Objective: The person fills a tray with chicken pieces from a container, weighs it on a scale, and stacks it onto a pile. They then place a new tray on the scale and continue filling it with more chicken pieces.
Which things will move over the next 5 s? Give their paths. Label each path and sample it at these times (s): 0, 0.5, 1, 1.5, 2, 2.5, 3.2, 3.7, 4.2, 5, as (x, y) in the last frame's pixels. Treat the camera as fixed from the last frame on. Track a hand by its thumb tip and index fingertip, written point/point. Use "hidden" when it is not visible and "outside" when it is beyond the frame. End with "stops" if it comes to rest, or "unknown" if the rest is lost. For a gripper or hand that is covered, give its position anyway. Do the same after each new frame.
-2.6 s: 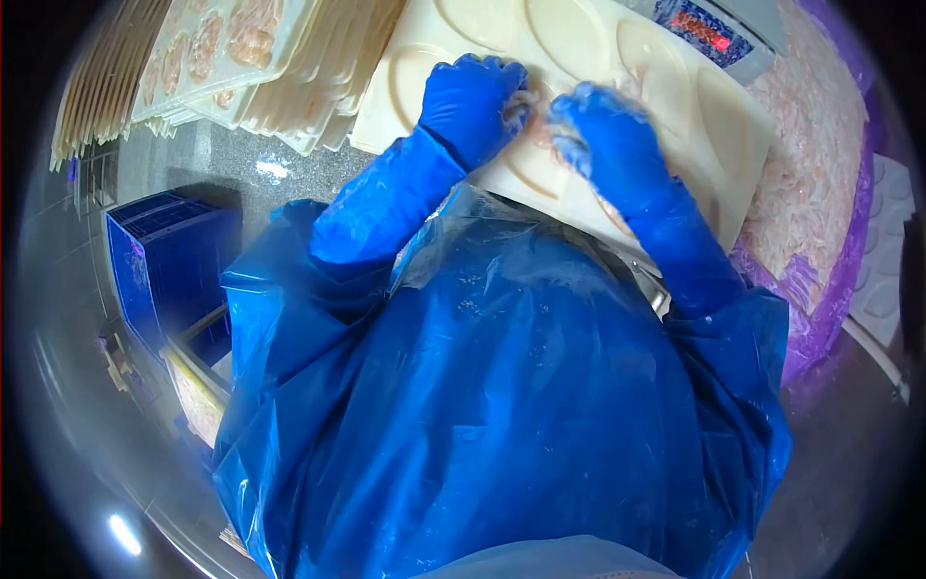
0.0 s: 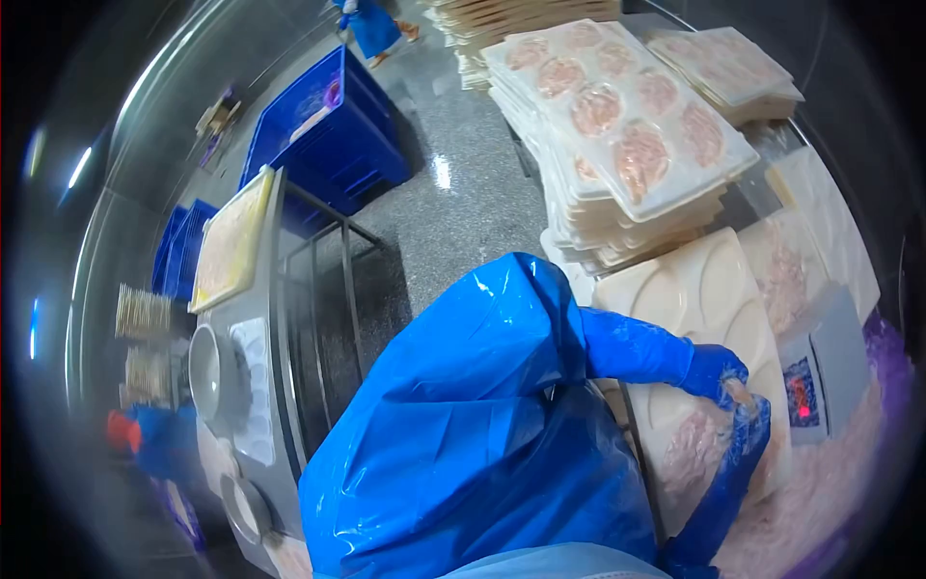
raw chicken piece: (738, 392) (746, 388) (732, 295) (727, 291) (735, 284) (730, 282) (723, 278) stops
raw chicken strip: hidden hidden hidden hidden hidden hidden hidden hidden (710, 411) (757, 396)
left hand: (728, 414)/(736, 398) (730, 389)/(738, 377) (729, 260)/(750, 266) (717, 285)/(723, 283) (719, 296)/(720, 290) (744, 299)/(753, 265) (735, 367)/(760, 319) (719, 342)/(744, 301) (714, 406)/(725, 390) (727, 420)/(736, 408)
right hand: (742, 408)/(745, 403) (736, 389)/(745, 380) (729, 353)/(746, 329) (718, 335)/(729, 307) (722, 336)/(729, 311) (741, 369)/(748, 347) (757, 470)/(762, 454) (741, 419)/(751, 404) (724, 420)/(737, 407) (744, 426)/(756, 411)

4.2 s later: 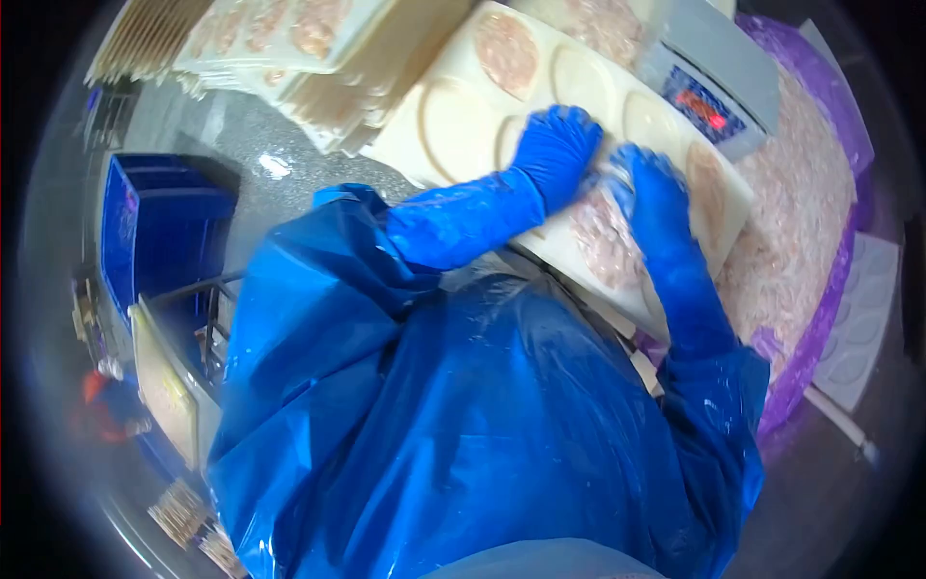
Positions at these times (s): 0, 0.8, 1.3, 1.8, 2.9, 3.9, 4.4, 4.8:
raw chicken strip: (602, 177) (641, 133) (665, 107) (648, 152) (645, 132) stops
pink raw chicken piece: hidden hidden hidden hidden (614, 218) (607, 188) (583, 102) (577, 78)
left hand: (593, 169)/(592, 145) (622, 174)/(622, 155) (644, 96)/(655, 75) (617, 132)/(643, 121) (595, 211)/(609, 188) (587, 192)/(603, 164) (551, 80)/(577, 83) (600, 147)/(623, 103)
right hand: (618, 176)/(622, 153) (651, 168)/(654, 146) (677, 149)/(689, 129) (795, 93)/(787, 75) (641, 236)/(649, 211) (618, 192)/(628, 172) (603, 140)/(593, 121) (655, 204)/(660, 186)

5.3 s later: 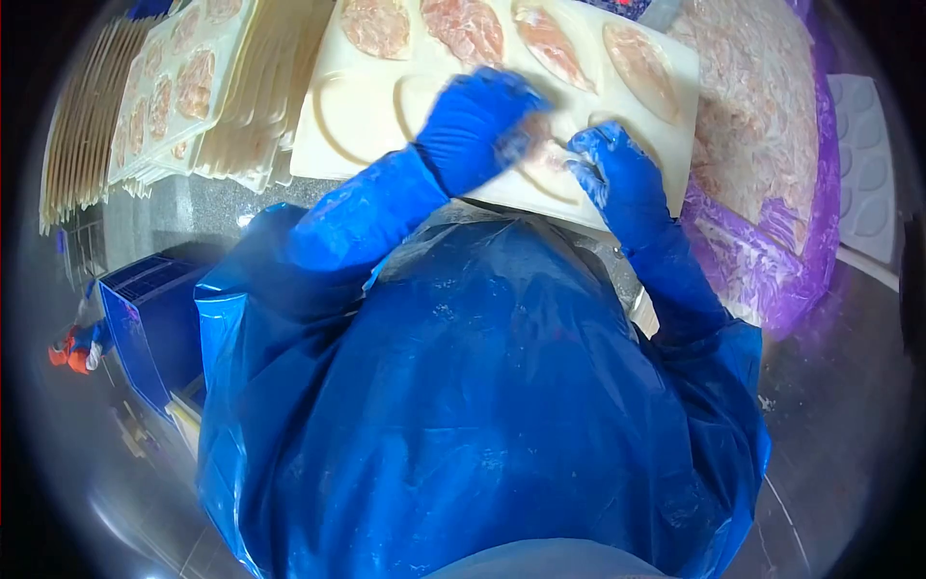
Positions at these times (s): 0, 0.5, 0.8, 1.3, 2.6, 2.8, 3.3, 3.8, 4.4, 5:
pale raw chicken piece: (535, 142) (587, 149) (664, 96) (641, 70) stops
raw chicken piece with skin: hidden hidden hidden (539, 154) (518, 120) (568, 95) (656, 141) (629, 173) (620, 161) (622, 169)
left hand: (514, 131)/(533, 111) (595, 153)/(605, 130) (642, 89)/(657, 74) (613, 110)/(637, 66) (507, 93)/(516, 79) (561, 82)/(572, 75) (622, 76)/(642, 76) (595, 179)/(620, 166) (608, 144)/(628, 123) (616, 179)/(638, 132)
right hand: (578, 167)/(580, 144) (605, 165)/(610, 152) (685, 119)/(687, 106) (664, 159)/(673, 111) (536, 130)/(531, 107) (557, 122)/(549, 98) (697, 151)/(678, 117) (664, 204)/(667, 185) (653, 211)/(651, 193) (643, 215)/(644, 173)

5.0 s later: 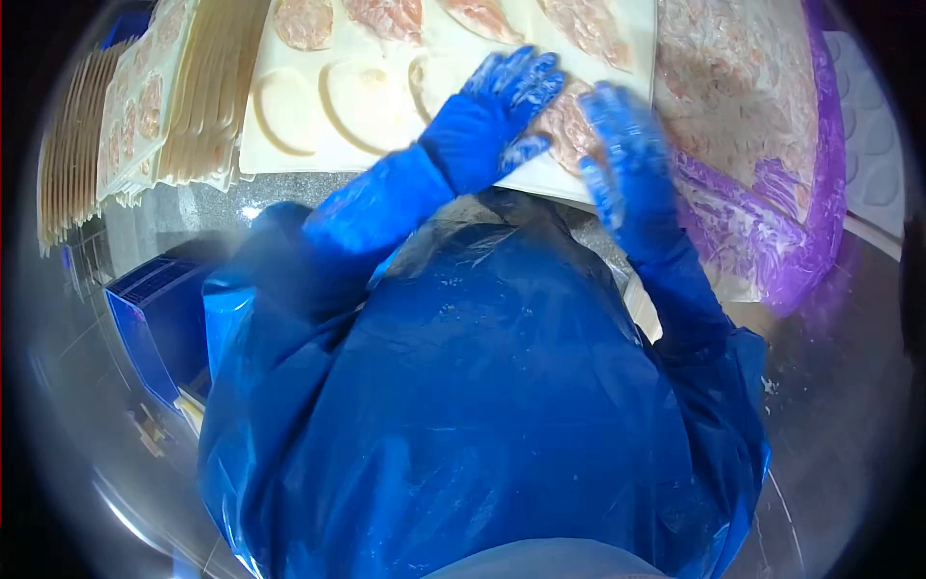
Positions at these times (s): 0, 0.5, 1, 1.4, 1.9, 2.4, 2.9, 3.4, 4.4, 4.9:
raw chicken piece with skin: (569, 126) (589, 139) (572, 113) (577, 127) stops
raw chicken piece: hidden hidden hidden hidden hidden (722, 80) (485, 76) (444, 76) (442, 98) (452, 96)
left hand: (548, 135)/(569, 78) (565, 141)/(610, 102) (543, 125)/(575, 72) (569, 147)/(599, 90) (566, 142)/(574, 91) (566, 122)/(571, 70) (491, 108)/(487, 81) (434, 94)/(442, 91) (408, 114)/(427, 93) (427, 159)/(446, 132)
right hand: (585, 172)/(579, 123) (594, 216)/(582, 170) (560, 204)/(548, 152) (583, 195)/(577, 149) (675, 94)/(684, 70) (715, 76)/(712, 62) (468, 92)/(458, 80) (425, 93)/(433, 82) (475, 159)/(458, 138) (503, 111)/(477, 87)

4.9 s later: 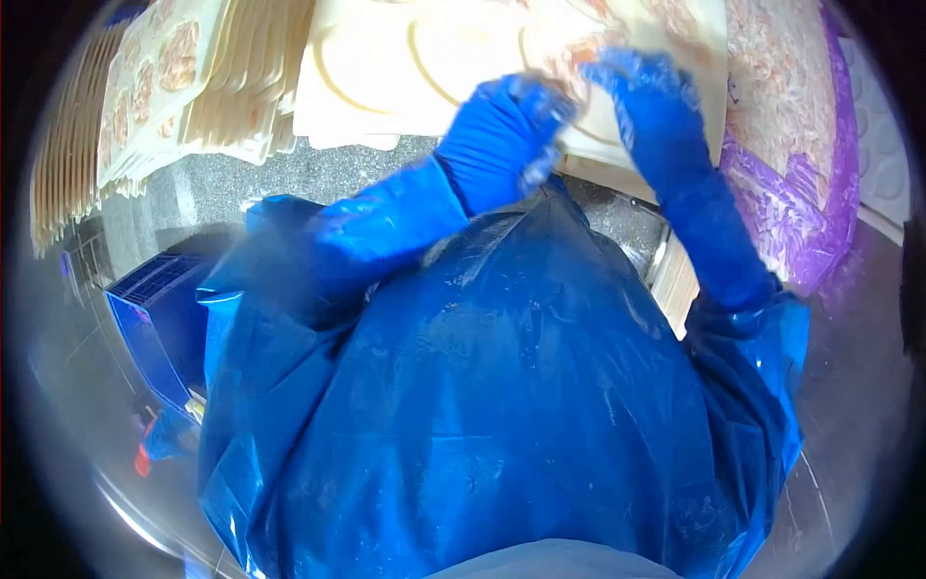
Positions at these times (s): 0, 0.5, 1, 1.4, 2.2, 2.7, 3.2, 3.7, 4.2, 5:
raw chicken piece: (573, 69) (568, 87) (575, 86) (570, 92) (603, 97) (603, 97) hidden hidden hidden hidden
pale raw chicken piece: hidden hidden hidden hidden hidden (774, 111) (477, 47) (425, 50) (462, 44) (464, 85)
left hand: (557, 128)/(577, 104) (553, 79)/(572, 54) (508, 74)/(524, 55) (555, 80)/(575, 26) (609, 114)/(625, 69) (622, 82)/(623, 55) (416, 45)/(434, 11) (376, 44)/(392, 24) (445, 72)/(452, 60) (452, 69)/(464, 44)
right hand: (613, 92)/(590, 64) (617, 90)/(598, 61) (614, 154)/(608, 118) (579, 135)/(597, 75) (753, 119)/(752, 104) (791, 95)/(780, 78) (501, 2)/outside (477, 25)/(465, 17) (491, 53)/(482, 44) (469, 137)/(449, 93)

